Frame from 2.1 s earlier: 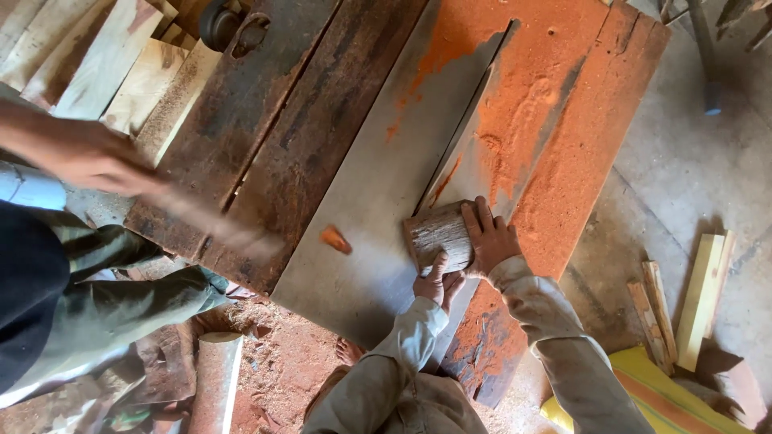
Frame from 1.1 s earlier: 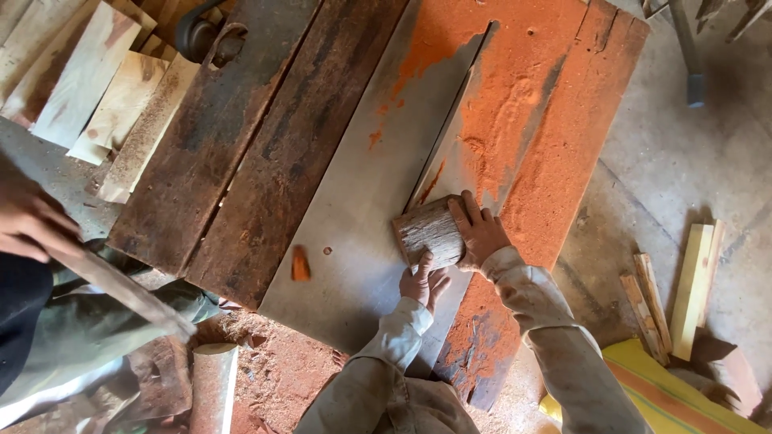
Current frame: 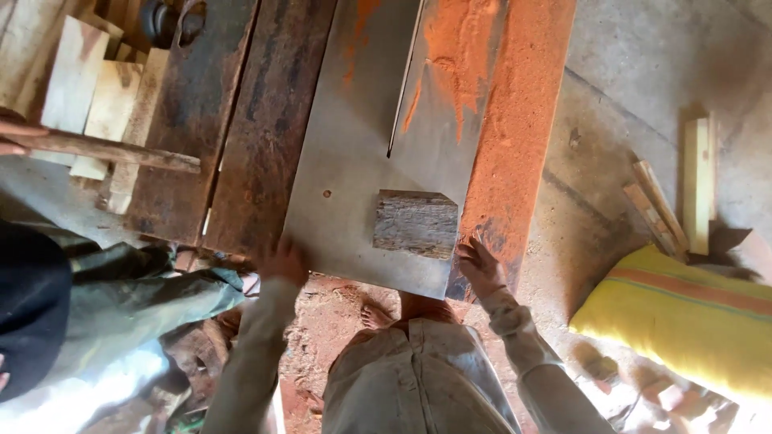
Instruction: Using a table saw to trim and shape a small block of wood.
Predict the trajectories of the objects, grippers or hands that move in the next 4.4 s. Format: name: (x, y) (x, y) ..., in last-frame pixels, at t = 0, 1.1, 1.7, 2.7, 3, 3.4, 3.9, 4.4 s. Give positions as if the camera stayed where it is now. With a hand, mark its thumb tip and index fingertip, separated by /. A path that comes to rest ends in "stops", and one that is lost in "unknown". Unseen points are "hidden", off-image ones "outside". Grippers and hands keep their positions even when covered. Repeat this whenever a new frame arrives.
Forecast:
bark-covered wood block: (415, 224) (415, 224) (415, 220) (407, 218) (405, 218) (408, 218) (415, 217) (409, 186)
left hand: (310, 265)/(300, 248) (382, 252)/(374, 236) (382, 249)/(372, 234) (400, 286)/(395, 264) (402, 287)/(397, 264) (408, 288)/(396, 262) (422, 245)/(396, 245) (425, 196)/(392, 216)
right hand: (458, 264)/(469, 236) (435, 264)/(460, 214) (439, 259)/(437, 193) (407, 256)/(446, 192) (399, 260)/(441, 195) (402, 258)/(443, 195) (422, 257)/(439, 196) (418, 220)/(429, 159)

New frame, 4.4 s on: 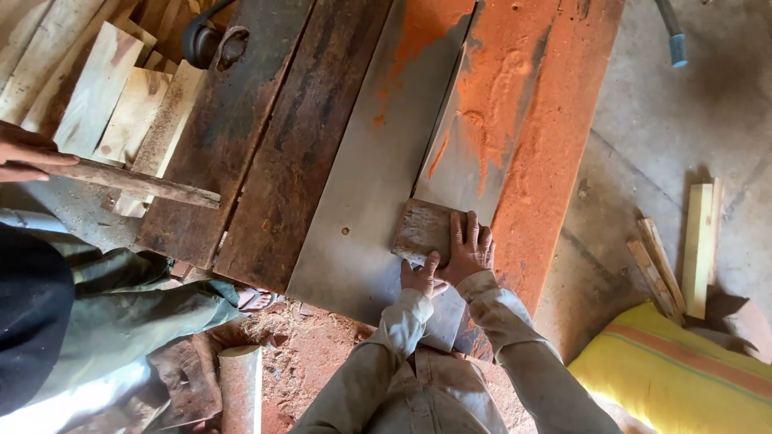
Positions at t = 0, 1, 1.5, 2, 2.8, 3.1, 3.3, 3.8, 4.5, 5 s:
bark-covered wood block: (428, 234) (431, 221) (431, 218) (436, 212) (438, 200) (439, 198) (439, 197) (441, 192) (444, 186) (446, 182)
left hand: (443, 247)/(405, 258) (440, 235)/(418, 246) (441, 234)/(422, 242) (445, 226)/(426, 233) (448, 212)/(429, 220) (451, 208)/(428, 216) (452, 207)/(427, 214) (448, 203)/(424, 217) (439, 202)/(427, 220) (430, 216)/(439, 212)
right hand: (434, 269)/(454, 213) (437, 249)/(457, 198) (439, 243)/(459, 195) (442, 237)/(462, 189) (444, 225)/(465, 177) (445, 221)/(466, 173) (445, 219)/(466, 170) (447, 215)/(468, 167) (450, 210)/(470, 162) (453, 204)/(473, 156)

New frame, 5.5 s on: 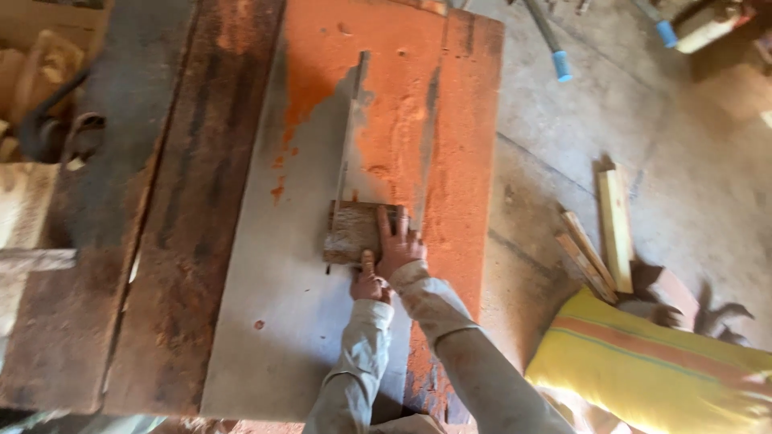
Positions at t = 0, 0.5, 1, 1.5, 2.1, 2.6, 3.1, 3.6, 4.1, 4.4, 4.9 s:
bark-covered wood block: (362, 234) (360, 216) (364, 228) (383, 364) (397, 384) (388, 371) (382, 345) (374, 304) (369, 274) (368, 268) (367, 261)
left hand: (367, 246)/(367, 257) (357, 238)/(360, 245) (369, 250)/(358, 266) (381, 384)/(388, 387) (408, 415)/(407, 402) (369, 395)/(340, 380) (371, 377)/(356, 364) (370, 331)/(360, 334) (364, 300)/(356, 306) (360, 293)/(355, 301) (360, 287)/(355, 296)
right hand: (370, 258)/(381, 206) (366, 242)/(381, 188) (373, 259)/(385, 204) (397, 404)/(404, 345) (405, 411)/(412, 357) (404, 398)/(424, 347) (372, 410)/(406, 340) (367, 355)/(392, 293) (358, 323)/(388, 258) (353, 317)/(386, 251) (355, 307)/(386, 245)

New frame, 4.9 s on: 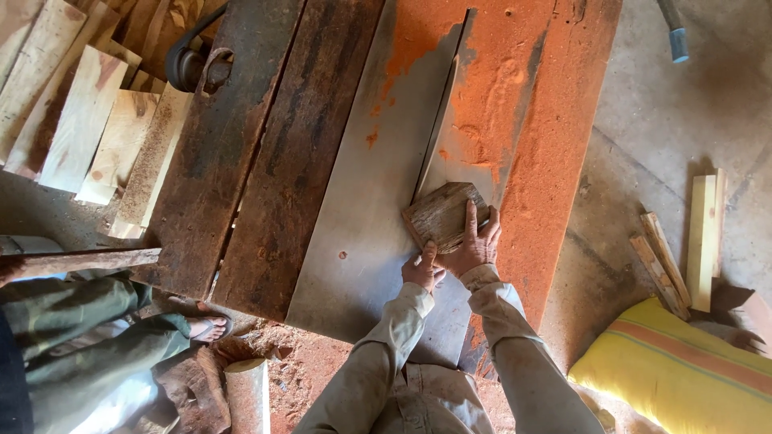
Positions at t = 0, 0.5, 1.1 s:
left hand: (433, 241)/(423, 252) (437, 235)/(427, 245) (439, 226)/(429, 236)
right hand: (430, 256)/(472, 200) (433, 252)/(473, 193) (437, 241)/(477, 183)

